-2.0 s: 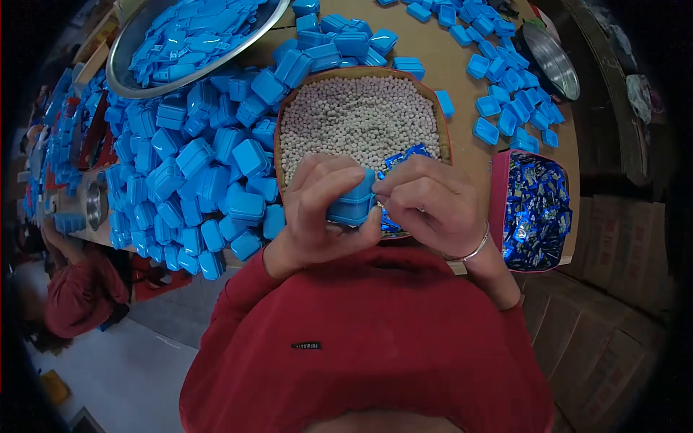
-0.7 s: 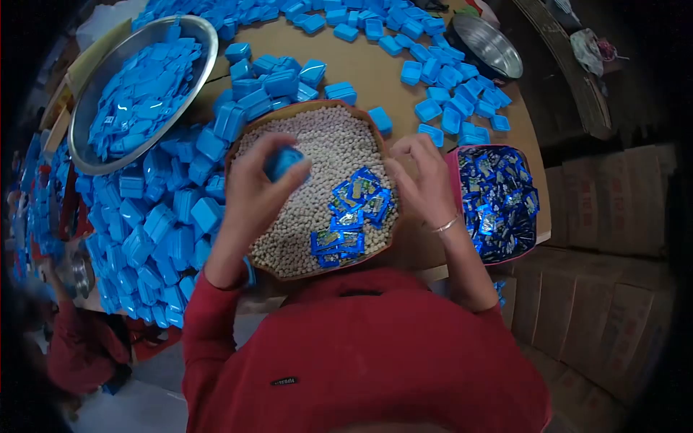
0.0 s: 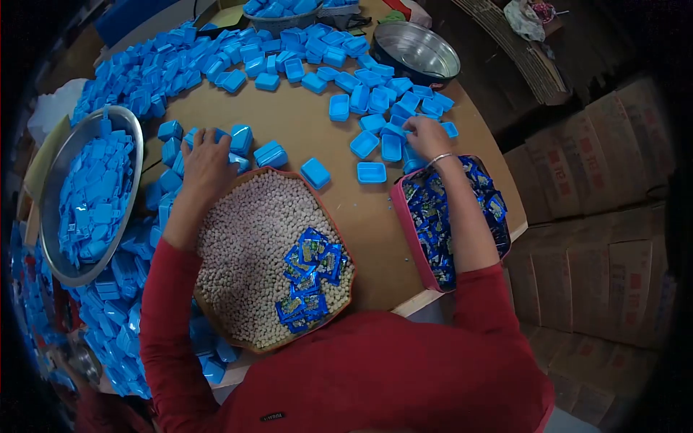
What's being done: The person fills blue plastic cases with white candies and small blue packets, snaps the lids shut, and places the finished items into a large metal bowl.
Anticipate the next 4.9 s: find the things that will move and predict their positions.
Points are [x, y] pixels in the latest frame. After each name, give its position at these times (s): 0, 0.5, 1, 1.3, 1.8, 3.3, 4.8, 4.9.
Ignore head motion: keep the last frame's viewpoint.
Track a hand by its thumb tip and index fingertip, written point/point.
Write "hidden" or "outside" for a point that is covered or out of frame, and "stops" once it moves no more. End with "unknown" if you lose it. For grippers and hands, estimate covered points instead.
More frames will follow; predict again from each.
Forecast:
closed blue plastic case: [206, 140] [167, 147] hidden hidden hidden hidden hidden hidden
blue plastic case half: hidden [368, 144] [344, 215] [322, 204] [183, 295] [242, 304] [264, 316] [260, 322]
blue plastic case half: hidden hidden [350, 223] [337, 232] [345, 239] [345, 239] [268, 307] [265, 313]
left hand: [232, 167]/[227, 141] [330, 194]/[327, 151] [275, 223]/[272, 203] [333, 200]/[328, 178] [166, 296]/[175, 277] [245, 300]/[242, 289] [274, 328]/[260, 292] [275, 334]/[258, 297]
right hand: [410, 135]/[408, 127] [385, 143]/[377, 134] [351, 209]/[338, 198] [339, 214]/[315, 197] [229, 242]/[215, 220] [325, 206]/[317, 199] [295, 317]/[284, 314] [293, 317]/[282, 317]

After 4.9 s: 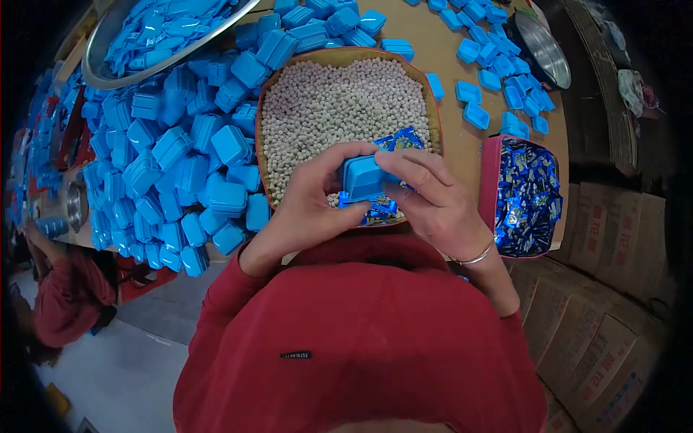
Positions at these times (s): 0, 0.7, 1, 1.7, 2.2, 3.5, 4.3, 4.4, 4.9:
blue plastic case half: [360, 182] [349, 174] [367, 176] [328, 157] [331, 167] [339, 139] [326, 153] stops
blue plastic case half: [367, 175] [355, 167] [366, 162] [329, 153] [332, 165] [339, 136] [329, 151] stops
small blue foil packet: hidden hidden hidden hidden [401, 139] [349, 147] [328, 153] stops
flat blue lid with handle tab: hidden hidden hidden hidden hidden hidden hidden [201, 1] [372, 121]
left hand: [369, 203]/[374, 152] [364, 179]/[365, 147] [371, 184]/[370, 146] [328, 154]/[328, 132] [331, 165]/[336, 149] [330, 139]/[342, 124] [326, 154]/[327, 133] [328, 159]/[327, 134] [334, 166]/[334, 138]
right hand: [395, 194]/[391, 186] [387, 189]/[374, 174] [395, 182]/[402, 168] [416, 149]/[416, 143] [411, 146]/[401, 133] [367, 150]/[367, 137] [214, 0]/[200, 1] [212, 2]/[198, 2] [388, 132]/[386, 122]

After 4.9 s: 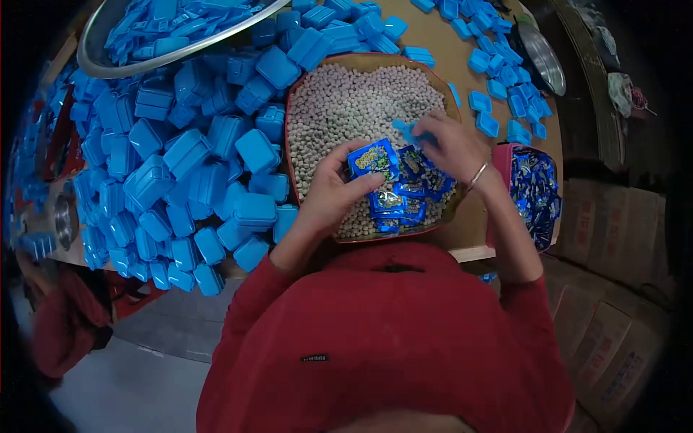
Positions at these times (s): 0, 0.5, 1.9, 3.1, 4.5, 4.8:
blue plastic case half: [368, 165] [389, 171] [398, 165] [399, 179] [372, 165] [375, 168]
blue plastic case half: [368, 161] [389, 169] [401, 163] [405, 176] [372, 162] [375, 165]
small blue foil packet: [374, 160] [405, 169] [402, 169] [408, 178] [371, 166] [373, 170]
flat blue lid with handle tab: [409, 132] [423, 142] [423, 142] [423, 142] [409, 165] [408, 165]
left hand: [381, 178]/[375, 148] [387, 172]/[394, 157] [402, 187]/[401, 144] [402, 205]/[403, 152] [377, 190]/[367, 143] [379, 191]/[371, 147]
right hand: [422, 143]/[420, 133] [426, 169]/[420, 163] [420, 186]/[415, 165] [421, 198]/[423, 173] [418, 167]/[415, 141] [411, 175]/[412, 158]

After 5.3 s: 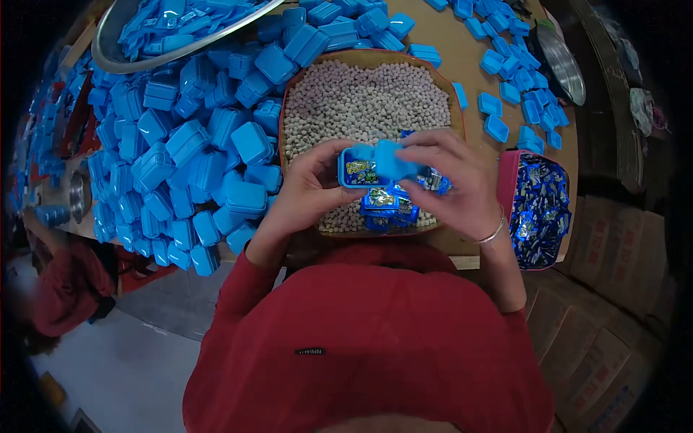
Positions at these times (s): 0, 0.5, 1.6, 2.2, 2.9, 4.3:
blue plastic case half: [363, 170] [368, 177] [370, 187] [367, 189] [367, 157] [408, 182]
blue plastic case half: [363, 167] [369, 172] [369, 168] [379, 173] [381, 148] [417, 176]
flat blue lid with handle tab: [392, 159] [366, 172] hidden hidden hidden hidden
left hand: [363, 194]/[362, 147] [367, 199]/[369, 153] [368, 212]/[358, 143] [390, 192]/[380, 144] [373, 166]/[360, 134] [422, 186]/[424, 165]
right hand: [410, 184]/[408, 154] [391, 195]/[381, 170] [383, 205]/[392, 147] [390, 197]/[401, 163] [389, 173]/[411, 127] [429, 180]/[439, 181]

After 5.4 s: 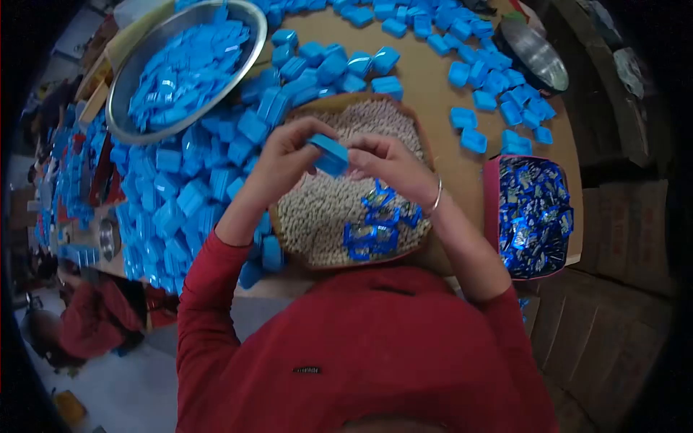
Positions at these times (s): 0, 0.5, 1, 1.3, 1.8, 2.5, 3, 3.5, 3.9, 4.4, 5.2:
blue plastic case half: [328, 155] [290, 207] [323, 200] [328, 201] [328, 202] [329, 203] [334, 207] [336, 206] [326, 213] [329, 199] [334, 210]
blue plastic case half: [463, 118] [463, 118] [463, 118] [463, 118] [463, 118] [463, 118] [463, 118] [463, 118] [463, 118] [408, 112] [332, 207]
left hand: [321, 152]/[333, 139] [275, 210]/[286, 194] [297, 195]/[317, 186] [301, 192]/[322, 185] [313, 195]/[324, 186] [307, 191]/[324, 188] [315, 192]/[329, 190] [322, 201]/[331, 191] [329, 212]/[329, 198] [328, 218]/[324, 181] [334, 222]/[329, 190]
right hand: [351, 157]/[340, 156] [337, 216]/[328, 211] [328, 200]/[313, 185] [353, 190]/[343, 175] [367, 174]/[360, 168] [362, 172]/[358, 168] [341, 193]/[337, 190] [358, 180]/[357, 177] [483, 155]/[485, 155] [407, 128]/[410, 119] [339, 219]/[341, 213]

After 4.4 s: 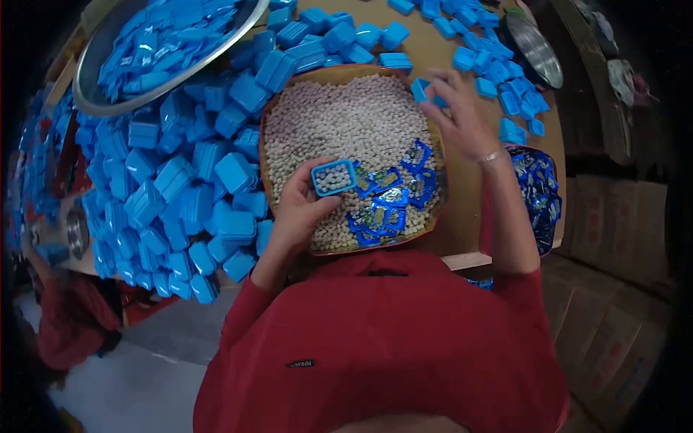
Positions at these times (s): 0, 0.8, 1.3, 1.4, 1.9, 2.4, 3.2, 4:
blue plastic case half: [334, 178] [335, 192] [329, 194] [340, 194] [331, 187] [334, 188] [343, 189] [340, 183]
blue plastic case half: [427, 92] [343, 189] [334, 188] [341, 190] [330, 185] [334, 184] [343, 185] [346, 178]
small blue foil packet: hidden [414, 156] [414, 156] [414, 156] [405, 157] [338, 187] [344, 185] [348, 178]
left hand: [339, 199]/[333, 159] [346, 205]/[340, 168] [345, 198]/[338, 170] [339, 192]/[339, 176] [327, 187]/[331, 167] [329, 183]/[337, 163] [343, 205]/[342, 165] [345, 202]/[341, 167]
right hand: [427, 108]/[431, 99] [355, 201]/[360, 195] [348, 204]/[350, 195] [357, 206]/[352, 191] [418, 154]/[418, 147] [352, 184]/[355, 177] [359, 180]/[362, 171] [356, 196]/[349, 167]

